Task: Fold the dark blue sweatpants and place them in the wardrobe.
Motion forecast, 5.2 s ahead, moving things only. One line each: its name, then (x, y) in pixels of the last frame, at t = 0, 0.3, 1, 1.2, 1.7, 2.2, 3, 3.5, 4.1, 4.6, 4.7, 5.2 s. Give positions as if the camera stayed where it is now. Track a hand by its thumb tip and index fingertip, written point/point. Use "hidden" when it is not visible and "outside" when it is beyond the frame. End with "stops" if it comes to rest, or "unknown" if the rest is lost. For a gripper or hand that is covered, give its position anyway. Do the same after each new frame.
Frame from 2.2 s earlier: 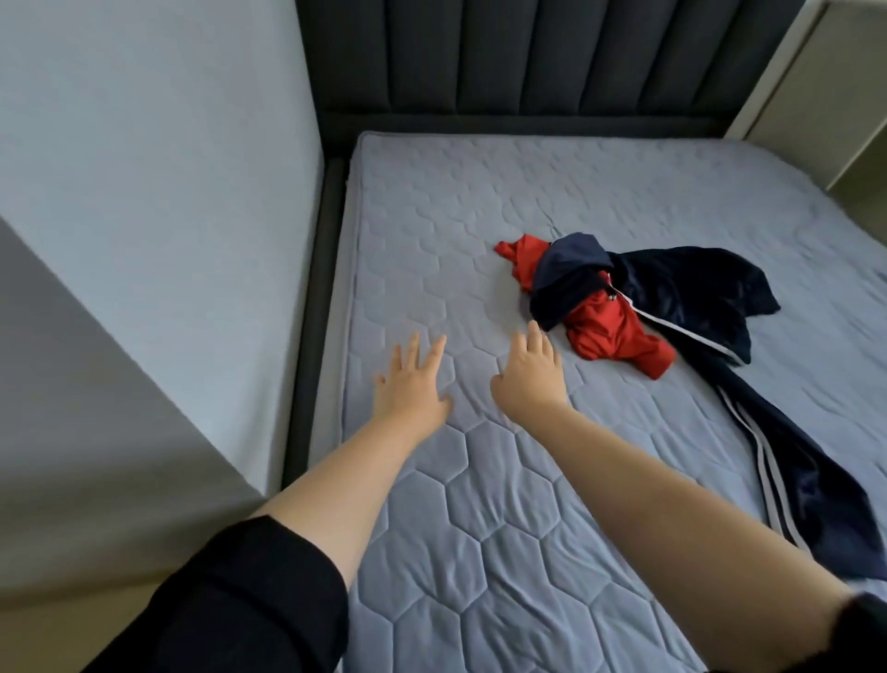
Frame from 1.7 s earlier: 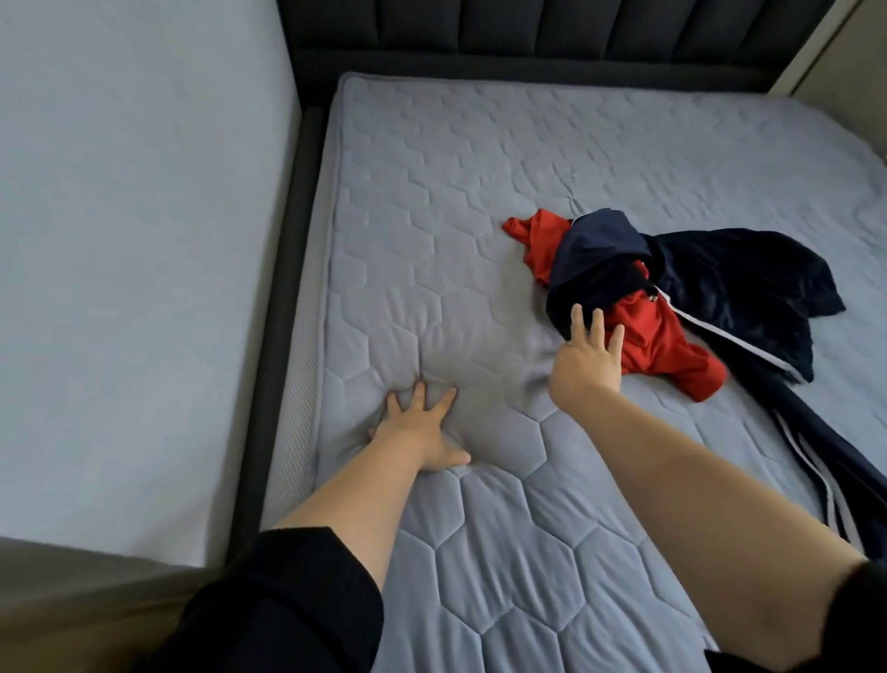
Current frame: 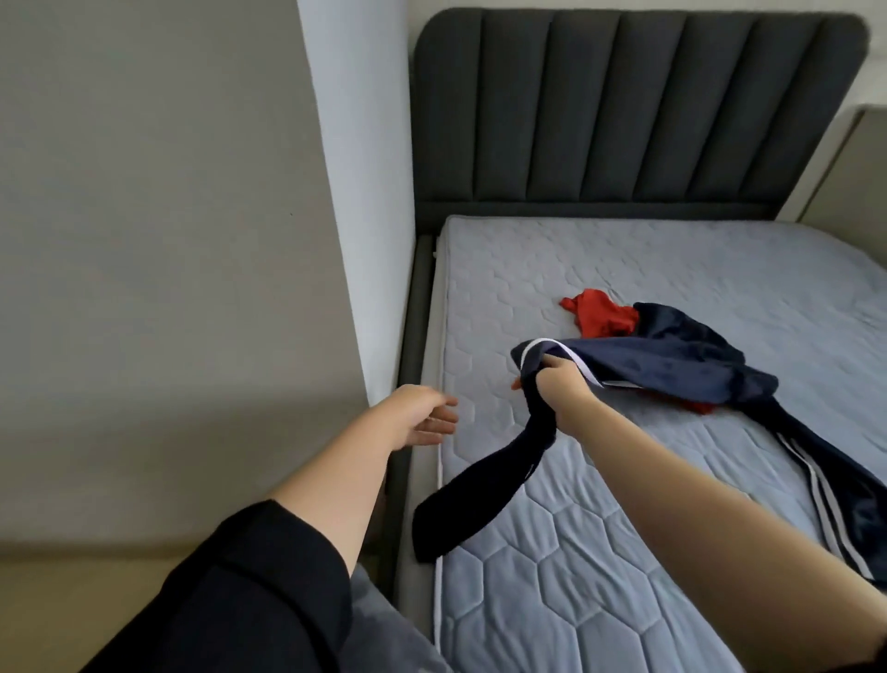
dark blue sweatpants with white stripes: hidden (568, 454) (498, 450) (486, 409) (403, 466) (204, 318) hidden hidden hidden hidden hidden hidden
left hand: (446, 398)/(456, 405) (406, 367)/(432, 393) (352, 375)/(380, 348) (273, 381)/(319, 364) (358, 314)/(347, 294) outside unknown

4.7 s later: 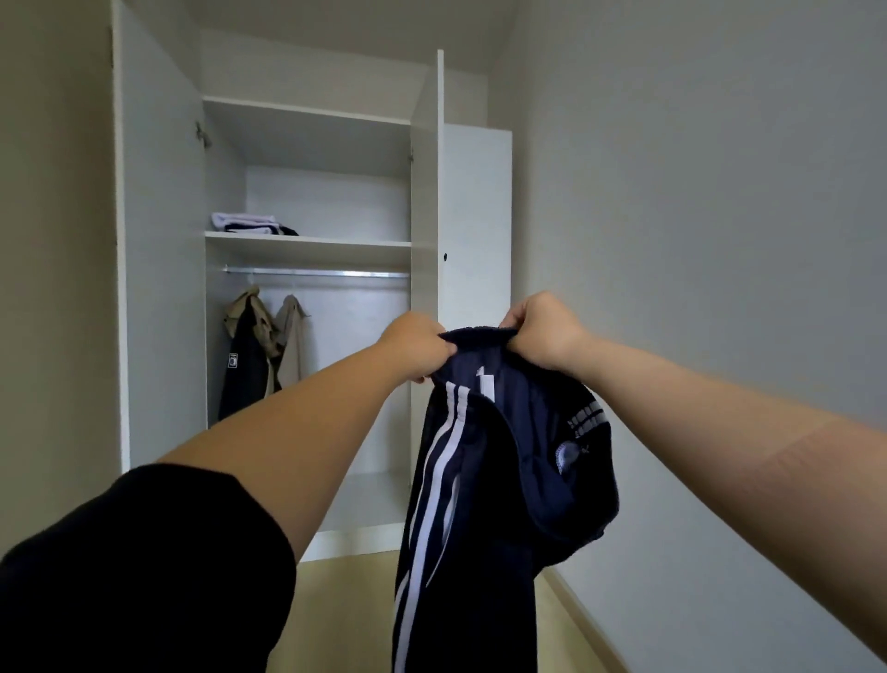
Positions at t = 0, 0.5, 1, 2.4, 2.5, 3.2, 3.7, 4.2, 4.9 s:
dark blue sweatpants with white stripes: (488, 527) (494, 537) (500, 569) (542, 601) (537, 602) (538, 611) (545, 620) (550, 600) (563, 597)
left hand: (450, 346)/(449, 359) (360, 372)/(377, 377) (451, 367)/(443, 397) (490, 424)/(513, 425) (521, 427)/(540, 429) (497, 446)/(518, 462) (543, 417)/(534, 427) (531, 416)/(531, 410) (518, 436)/(527, 428)
right hand: (517, 338)/(496, 343) (598, 362)/(581, 368) (580, 371)/(584, 381) (562, 449)/(549, 434) (557, 459)/(545, 445) (551, 452)/(537, 440) (550, 447)/(555, 442) (574, 404)/(555, 407) (573, 412)/(555, 405)

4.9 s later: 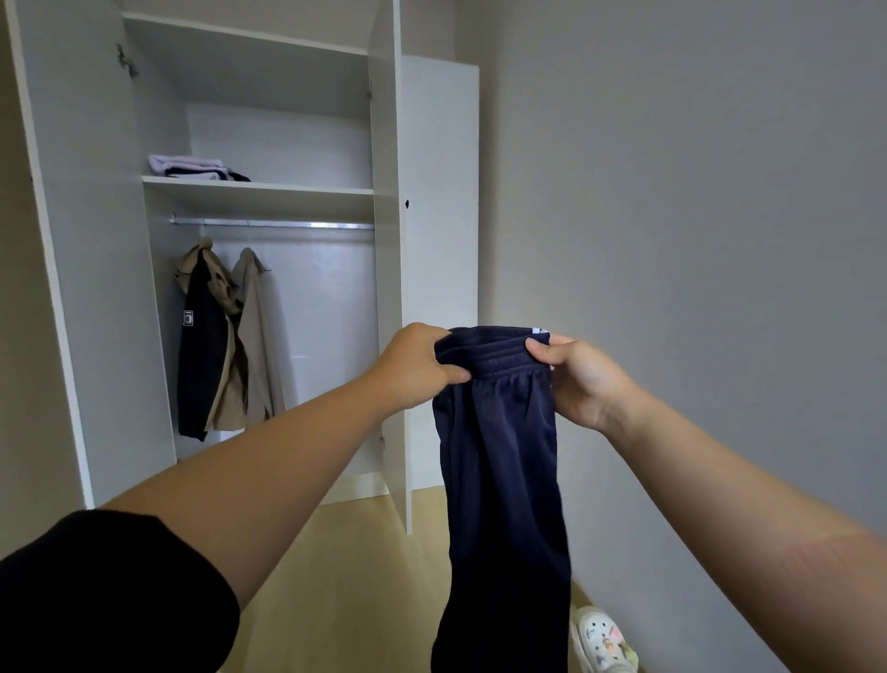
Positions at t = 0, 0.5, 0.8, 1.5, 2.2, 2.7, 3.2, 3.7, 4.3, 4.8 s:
dark blue sweatpants with white stripes: (503, 520) (478, 514) (480, 514) (518, 534) (525, 529) (530, 528) (516, 532) (486, 533) (468, 531) (555, 444)
left hand: (465, 374)/(472, 366) (448, 355)/(465, 347) (446, 368)/(463, 348) (453, 469)/(445, 444) (480, 403)/(486, 367) (473, 415)/(463, 407) (478, 377)/(466, 391) (481, 355)/(471, 342) (472, 349)/(473, 379) (500, 370)/(550, 389)
right hand: (518, 349)/(501, 343) (497, 350)/(479, 355) (499, 358)/(506, 376) (514, 357)/(514, 373) (558, 338)/(547, 357) (544, 356)/(538, 370) (550, 345)/(545, 339) (540, 370)/(524, 363) (529, 319)/(521, 328) (594, 298)/(602, 301)

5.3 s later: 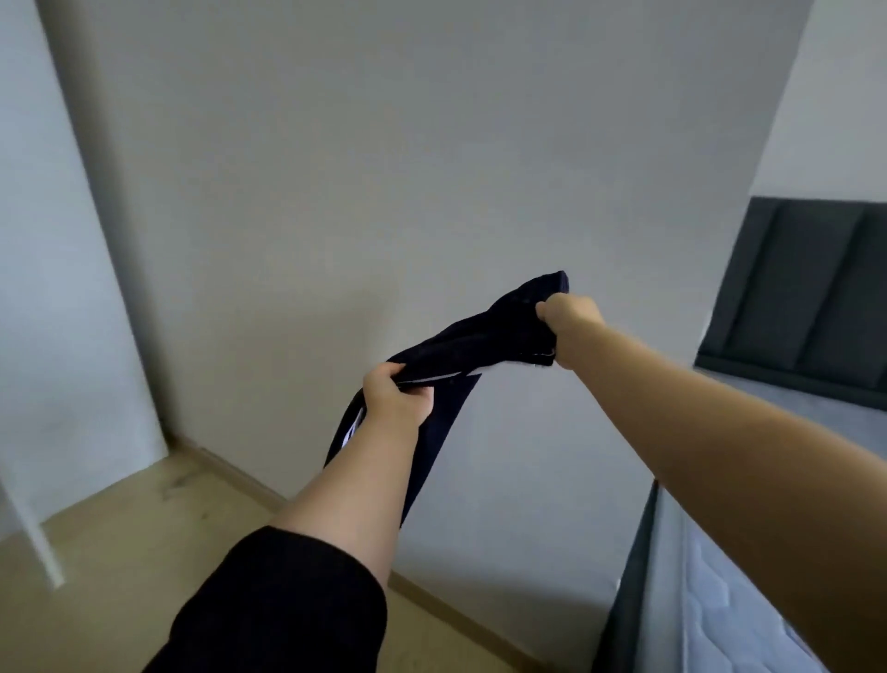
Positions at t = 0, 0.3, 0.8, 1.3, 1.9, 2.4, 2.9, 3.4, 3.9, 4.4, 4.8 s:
dark blue sweatpants with white stripes: (443, 361) (682, 470) outside outside outside outside outside outside outside outside outside
left hand: (410, 366)/(407, 348) (594, 464)/(602, 453) outside outside outside outside outside outside outside outside outside
right hand: (542, 308)/(540, 308) (866, 433)/outside outside outside outside outside outside outside outside outside outside

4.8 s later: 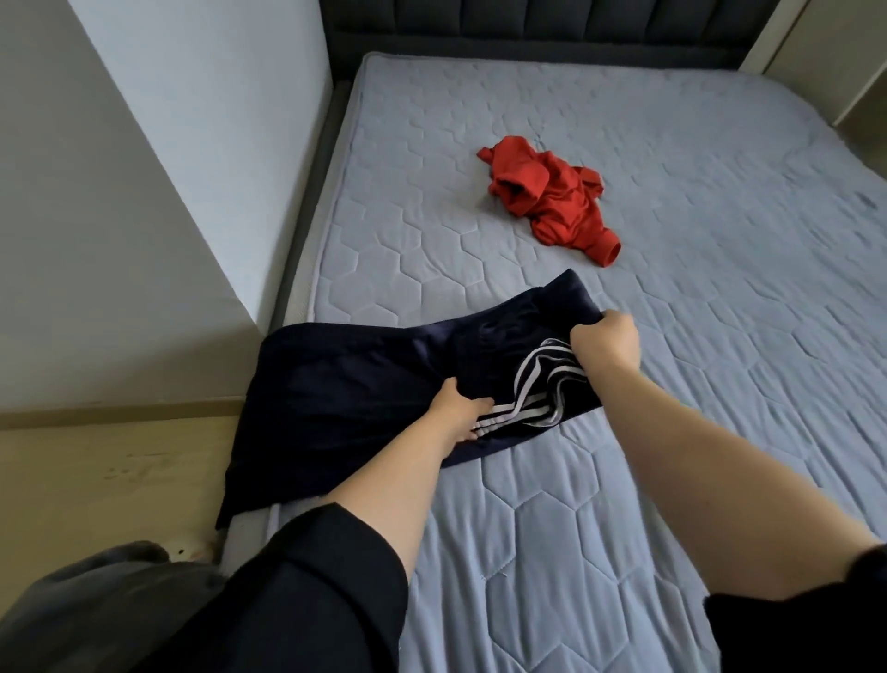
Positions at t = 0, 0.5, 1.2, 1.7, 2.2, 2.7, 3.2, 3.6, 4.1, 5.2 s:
dark blue sweatpants with white stripes: (409, 389) (453, 391) (441, 377) (435, 392) (428, 390) (425, 390) (447, 380) (438, 407) (406, 402) (408, 416)
left hand: (491, 400)/(472, 383) (499, 339)/(483, 312) (544, 329)/(534, 315) (536, 422)/(542, 372) (476, 442)/(500, 414) (456, 413)/(464, 376) (524, 409)/(531, 372) (356, 408)/(352, 375) (267, 435)/(240, 439) (191, 459)/(192, 456)
right hand: (586, 338)/(584, 332) (620, 411)/(609, 383) (598, 385)/(601, 382) (618, 393)/(619, 382) (595, 434)/(589, 409) (585, 373)/(594, 383) (662, 342)/(684, 313) (442, 382)/(443, 338) (335, 400)/(327, 388) (313, 462)/(336, 442)

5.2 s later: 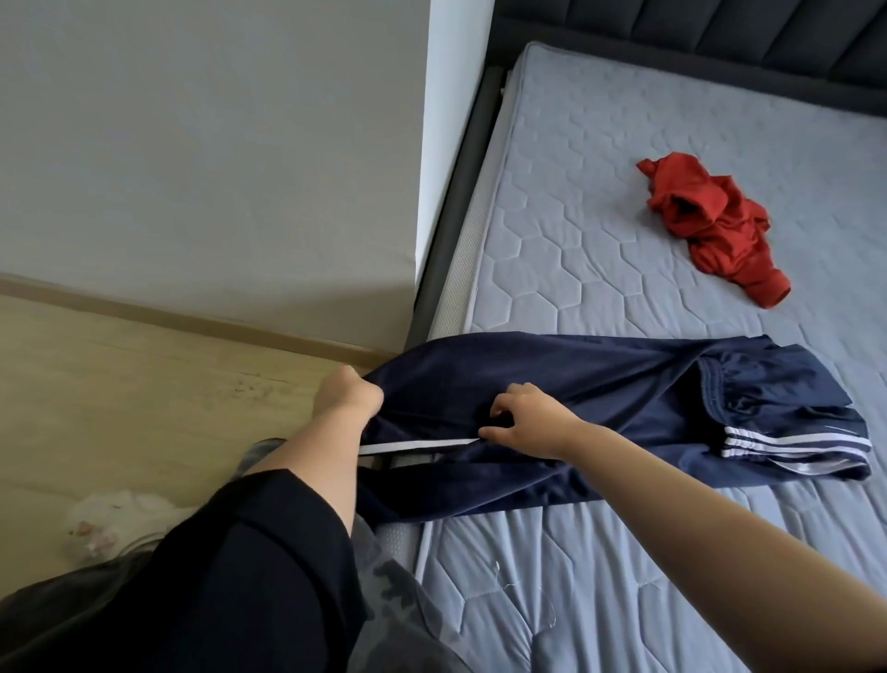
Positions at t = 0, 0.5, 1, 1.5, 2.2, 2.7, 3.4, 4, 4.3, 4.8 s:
dark blue sweatpants with white stripes: (575, 409) (586, 416) (591, 423) (568, 423) (563, 417) (581, 421) (572, 393) (563, 398) (556, 400) (596, 398)
left hand: (363, 396)/(361, 394) (483, 452)/(460, 455) (463, 401)/(457, 415) (433, 348)/(428, 328) (414, 342)/(423, 334) (497, 390)/(464, 404) (395, 327)/(388, 291) (390, 389)/(386, 386) (363, 407)/(364, 404) (494, 312)/(499, 319)
right hand: (477, 429)/(491, 416) (523, 495)/(496, 429) (523, 392)/(509, 394) (530, 334)/(514, 331) (536, 322)/(516, 313) (496, 361)/(516, 380) (531, 320)/(544, 286) (537, 340)/(531, 333) (511, 333)/(524, 336) (539, 329)/(535, 334)

